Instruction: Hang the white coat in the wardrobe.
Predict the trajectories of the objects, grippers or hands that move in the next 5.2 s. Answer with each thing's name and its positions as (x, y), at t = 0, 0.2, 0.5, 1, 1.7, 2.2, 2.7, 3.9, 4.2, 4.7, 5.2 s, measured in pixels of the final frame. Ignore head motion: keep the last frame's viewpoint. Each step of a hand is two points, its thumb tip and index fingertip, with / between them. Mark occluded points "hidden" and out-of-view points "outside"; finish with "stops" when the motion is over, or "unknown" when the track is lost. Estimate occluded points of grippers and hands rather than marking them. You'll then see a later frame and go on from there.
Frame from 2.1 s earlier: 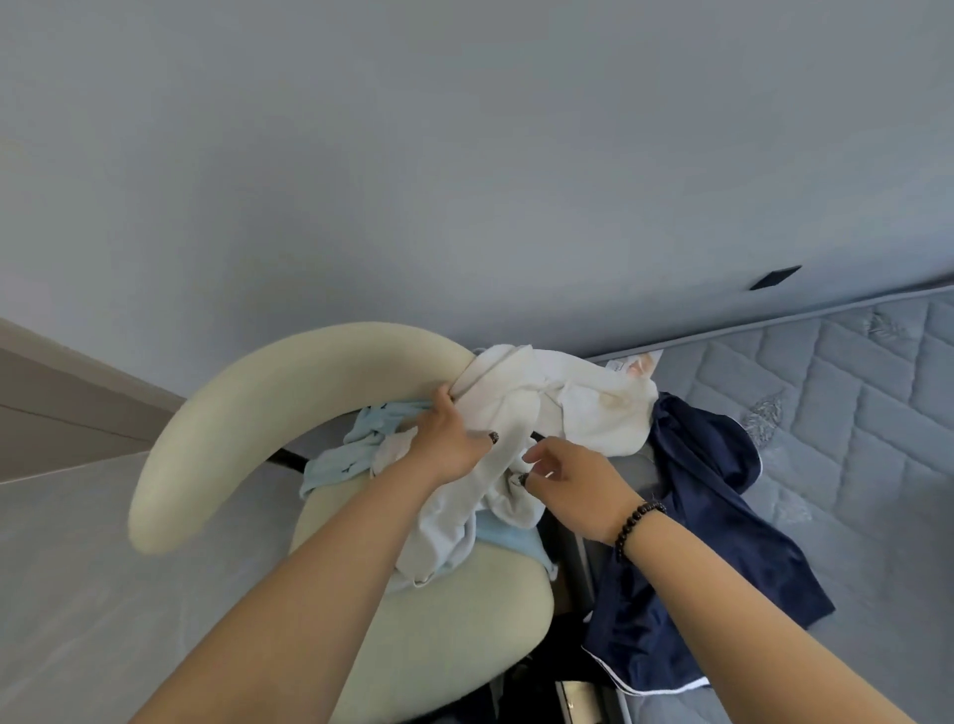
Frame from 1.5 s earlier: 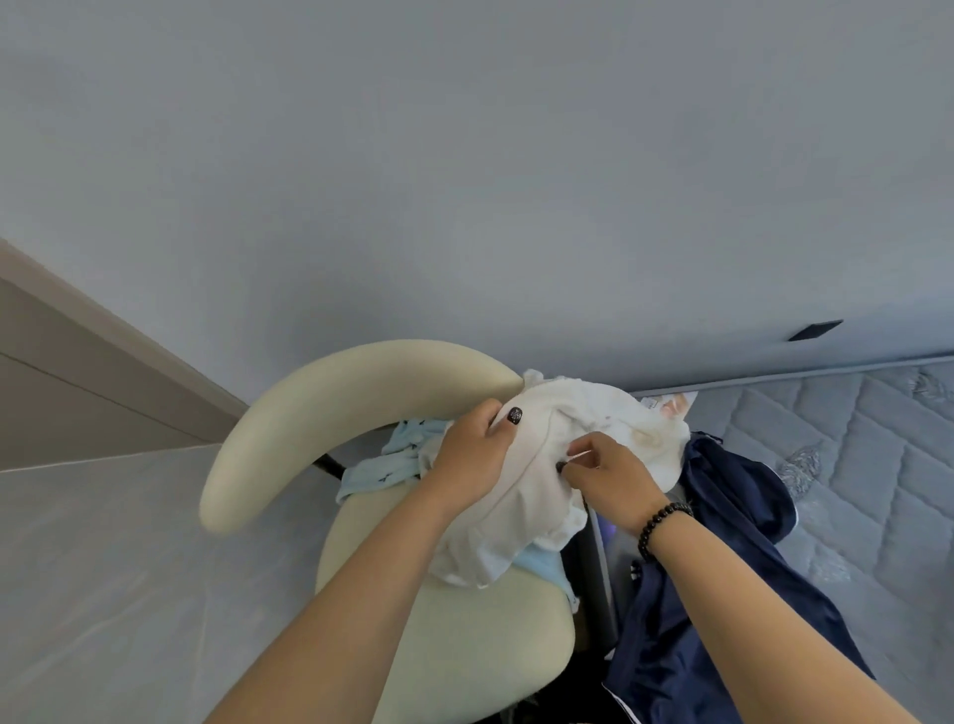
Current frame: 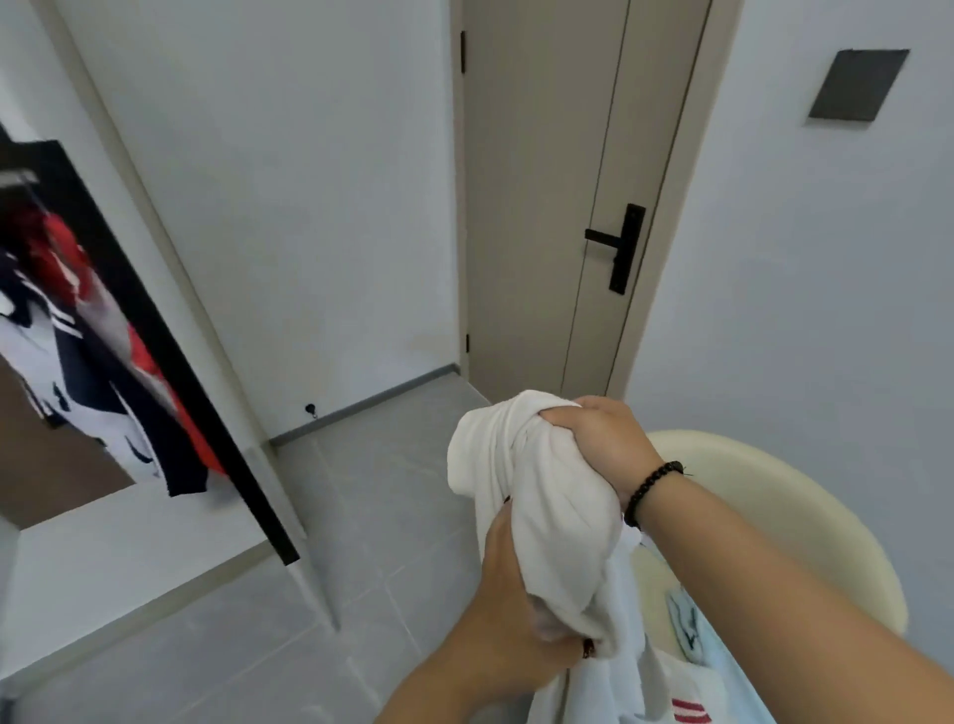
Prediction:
white hooded coat with red stripes: (566, 545) (448, 576) (128, 659) outside outside outside outside outside outside outside outside
left hand: (597, 627)/(533, 489) (445, 566)/(427, 526) (87, 527)/(102, 512) outside outside outside outside outside outside outside outside
right hand: (541, 412)/(561, 423) (430, 424)/(435, 434) (121, 477)/(155, 459) outside outside outside outside outside outside outside outside

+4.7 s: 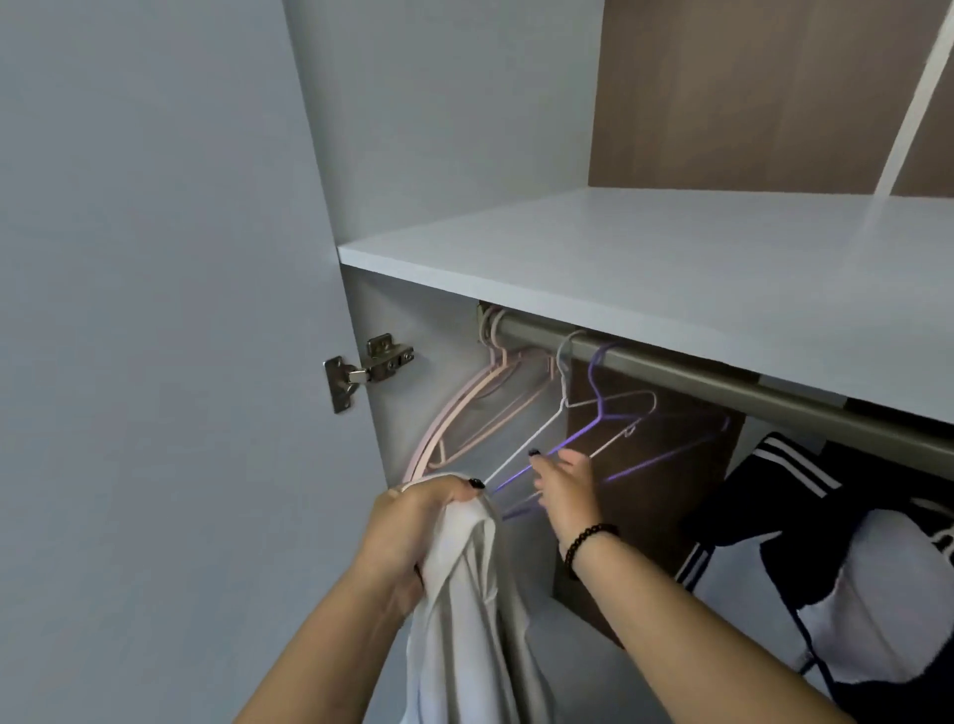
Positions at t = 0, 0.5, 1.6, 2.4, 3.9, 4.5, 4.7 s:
white hooded coat with red stripes: (470, 612) (434, 634) (498, 612) outside outside outside outside
purple hanger: (608, 442) (605, 436) (758, 561) outside outside outside (500, 637)
left hand: (479, 501)/(485, 490) (452, 526)/(451, 521) (513, 527)/(501, 529) (372, 541)/(381, 531) outside outside outside
right hand: (526, 457)/(545, 456) (569, 417)/(564, 421) (740, 490)/(750, 535) outside outside outside outside

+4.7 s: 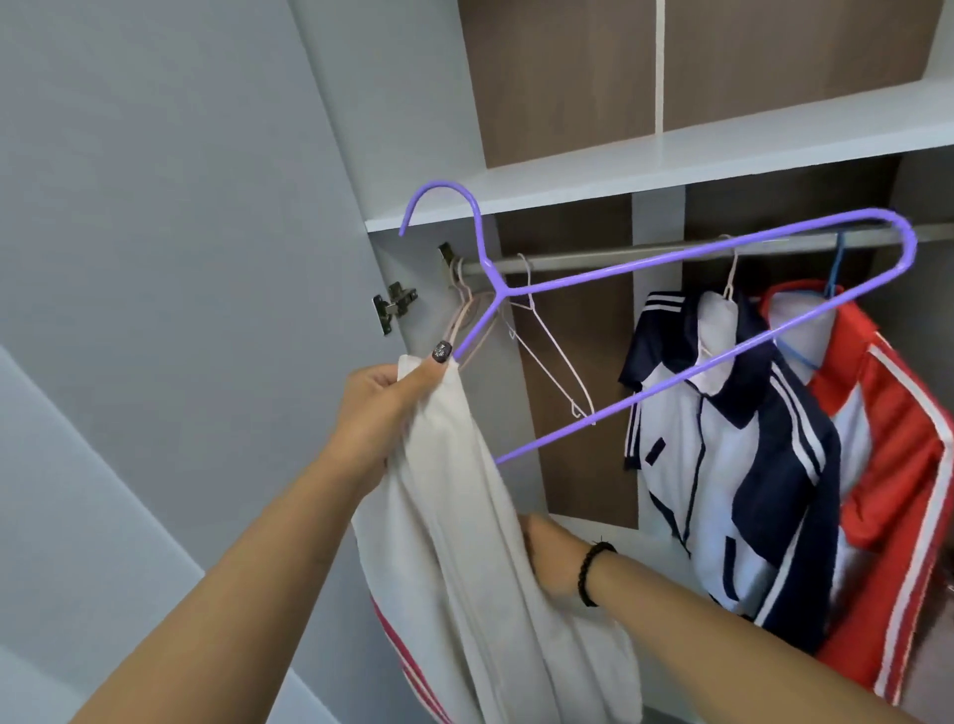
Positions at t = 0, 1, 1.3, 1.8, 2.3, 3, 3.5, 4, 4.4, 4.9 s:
white hooded coat with red stripes: (477, 582) (476, 538) (497, 544) (514, 526) (513, 509) (538, 484) (552, 500) (565, 511) (561, 523) (623, 531)
purple hanger: (537, 351) (441, 380) (455, 407) (447, 410) (484, 462) (502, 460) (517, 462) (502, 464) (520, 458) (574, 465)
left hand: (441, 357)/(438, 394) (358, 378)/(340, 424) (378, 389)/(351, 431) (370, 393)/(317, 427) (409, 450)/(351, 484) (460, 481)/(430, 525) (470, 473)/(467, 503) (452, 479)/(451, 510) (467, 472)/(450, 514) (529, 473)/(481, 522)
right hand: (511, 539)/(501, 549) (610, 481)/(627, 478) (626, 465)/(671, 466) (633, 430)/(688, 423) (558, 370)/(622, 372) (574, 352)/(580, 355) (584, 437)/(582, 456) (668, 352)/(675, 374) (619, 387)/(641, 385) (640, 425)/(652, 420)

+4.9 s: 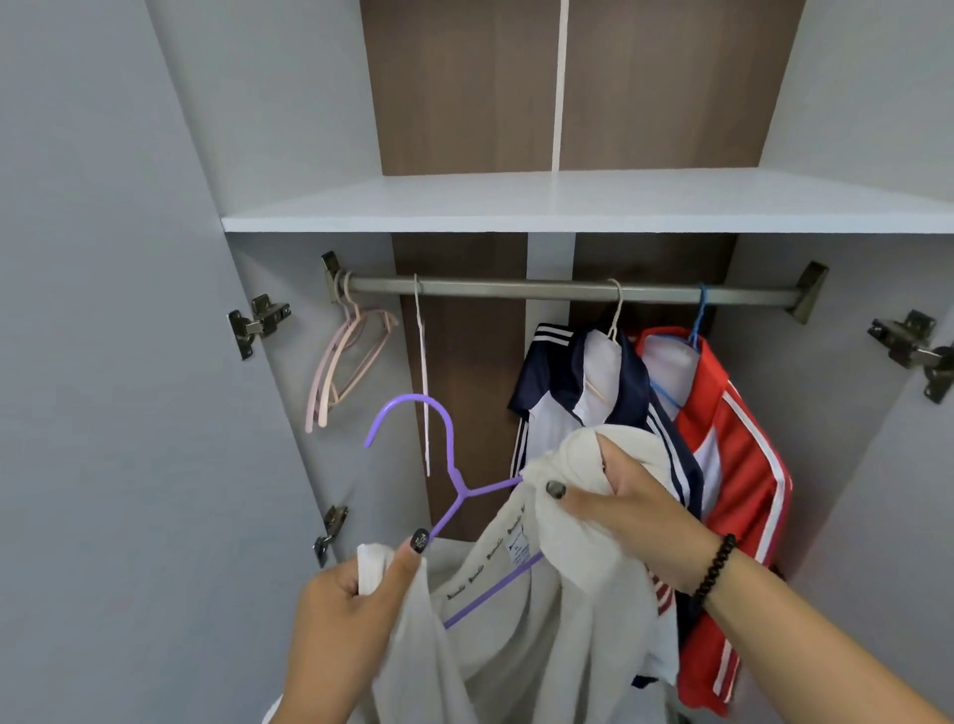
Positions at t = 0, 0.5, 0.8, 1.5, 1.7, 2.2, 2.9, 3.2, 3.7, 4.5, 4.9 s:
white hooded coat with red stripes: (522, 612) (607, 622) (627, 593) (568, 558) (554, 527) (595, 444) (589, 441) (567, 453) (579, 444) (590, 479) (577, 497)
purple hanger: (470, 530) (572, 549) (573, 506) (542, 499) (547, 470) (585, 400) (584, 349) (570, 363) stops
left hand: (418, 548)/(356, 613) (536, 569)/(509, 574) (534, 541)/(511, 575) (512, 496)/(467, 521) (518, 452)/(495, 456) (569, 383)/(540, 404) (543, 401)/(511, 374) (573, 438)/(558, 410) (563, 433)/(549, 440) (541, 439)/(539, 441) (527, 567)/(501, 517)
right hand: (542, 485)/(552, 477) (660, 434)/(663, 444) (681, 429)/(676, 428) (639, 476)/(623, 467) (625, 452)/(614, 448) (633, 378)/(628, 379) (617, 334)/(624, 352) (601, 352)/(611, 370) (605, 370)/(610, 355) (499, 521)/(505, 530) (501, 497)/(509, 527)

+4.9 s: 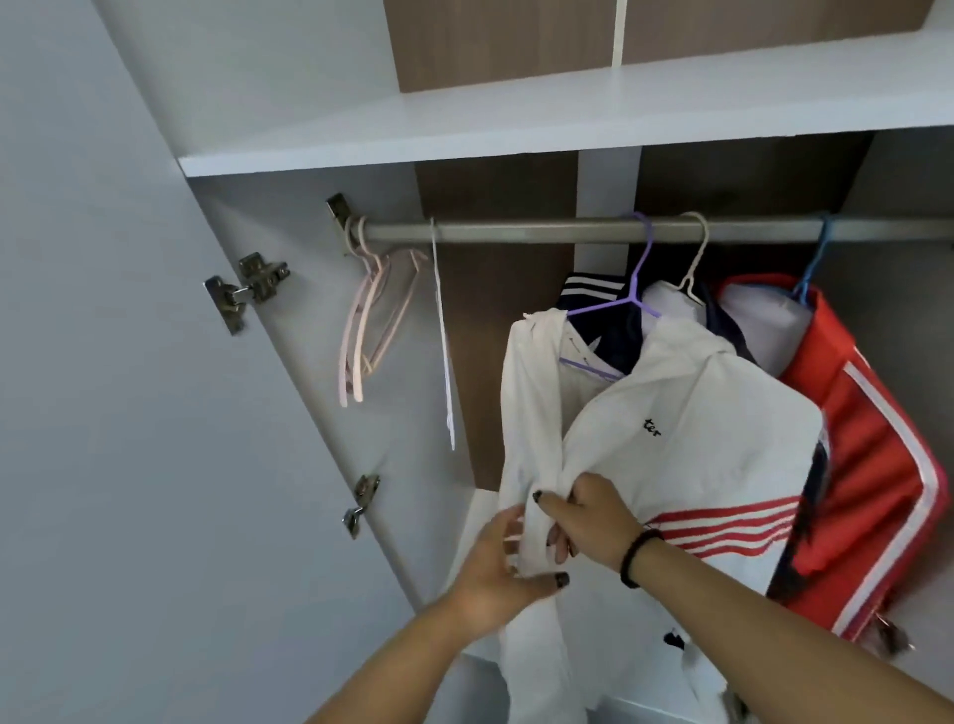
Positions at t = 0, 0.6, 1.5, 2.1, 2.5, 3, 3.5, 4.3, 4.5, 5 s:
white hooded coat with red stripes: (634, 500) (592, 465) (543, 502) (544, 544) (559, 571) (575, 583) (585, 583) (578, 629) (572, 620) (567, 600)
left hand: (569, 582)/(538, 516) (534, 549)/(519, 524) (429, 575)/(437, 610) outside outside outside outside outside outside outside
right hand: (538, 494)/(547, 532) (483, 476)/(491, 518) (439, 657)/(433, 653) (444, 691)/(453, 685) (459, 722)/(468, 707) outside/(479, 713) outside outside outside outside

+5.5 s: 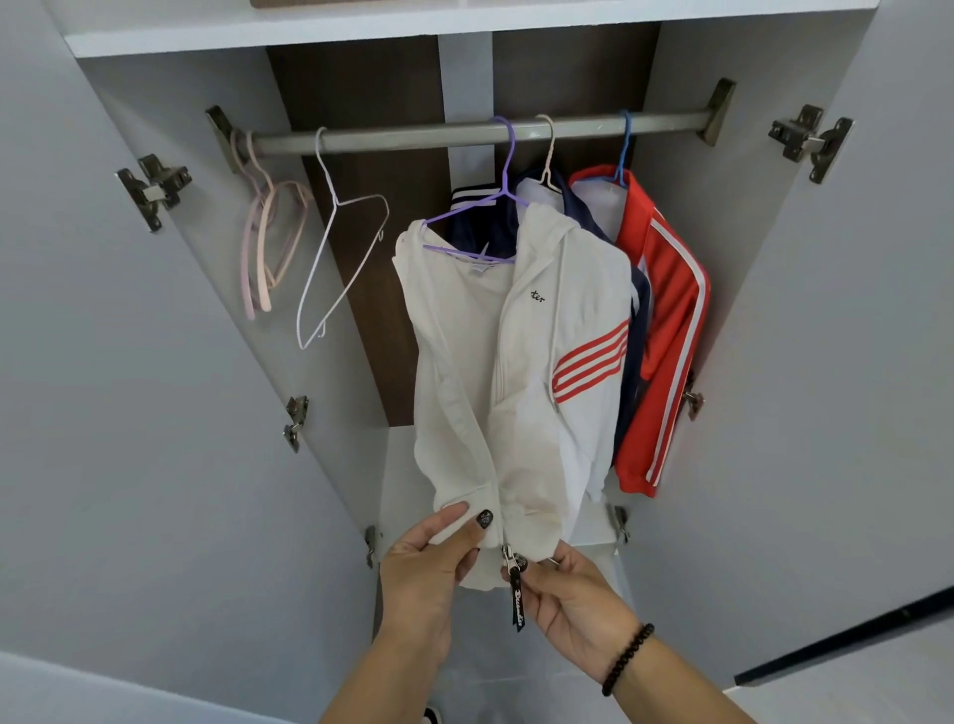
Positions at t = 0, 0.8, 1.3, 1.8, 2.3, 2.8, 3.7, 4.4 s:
white hooded coat with red stripes: (510, 381) (506, 383) (501, 382) (494, 384) (493, 385) (492, 380) (490, 649) (493, 650)
left hand: (484, 529)/(468, 513) (479, 533)/(464, 518) (479, 530)/(462, 516) (463, 519)/(447, 506) (461, 531)/(443, 516) (460, 525)/(443, 514) (494, 584)/(482, 571) (497, 574)/(491, 549)
right hand: (514, 577)/(502, 536) (507, 585)/(500, 544) (506, 581)/(503, 542) (496, 578)/(500, 542) (487, 585)/(487, 544) (488, 579)/(489, 537) (502, 632)/(531, 617) (519, 612)/(556, 604)

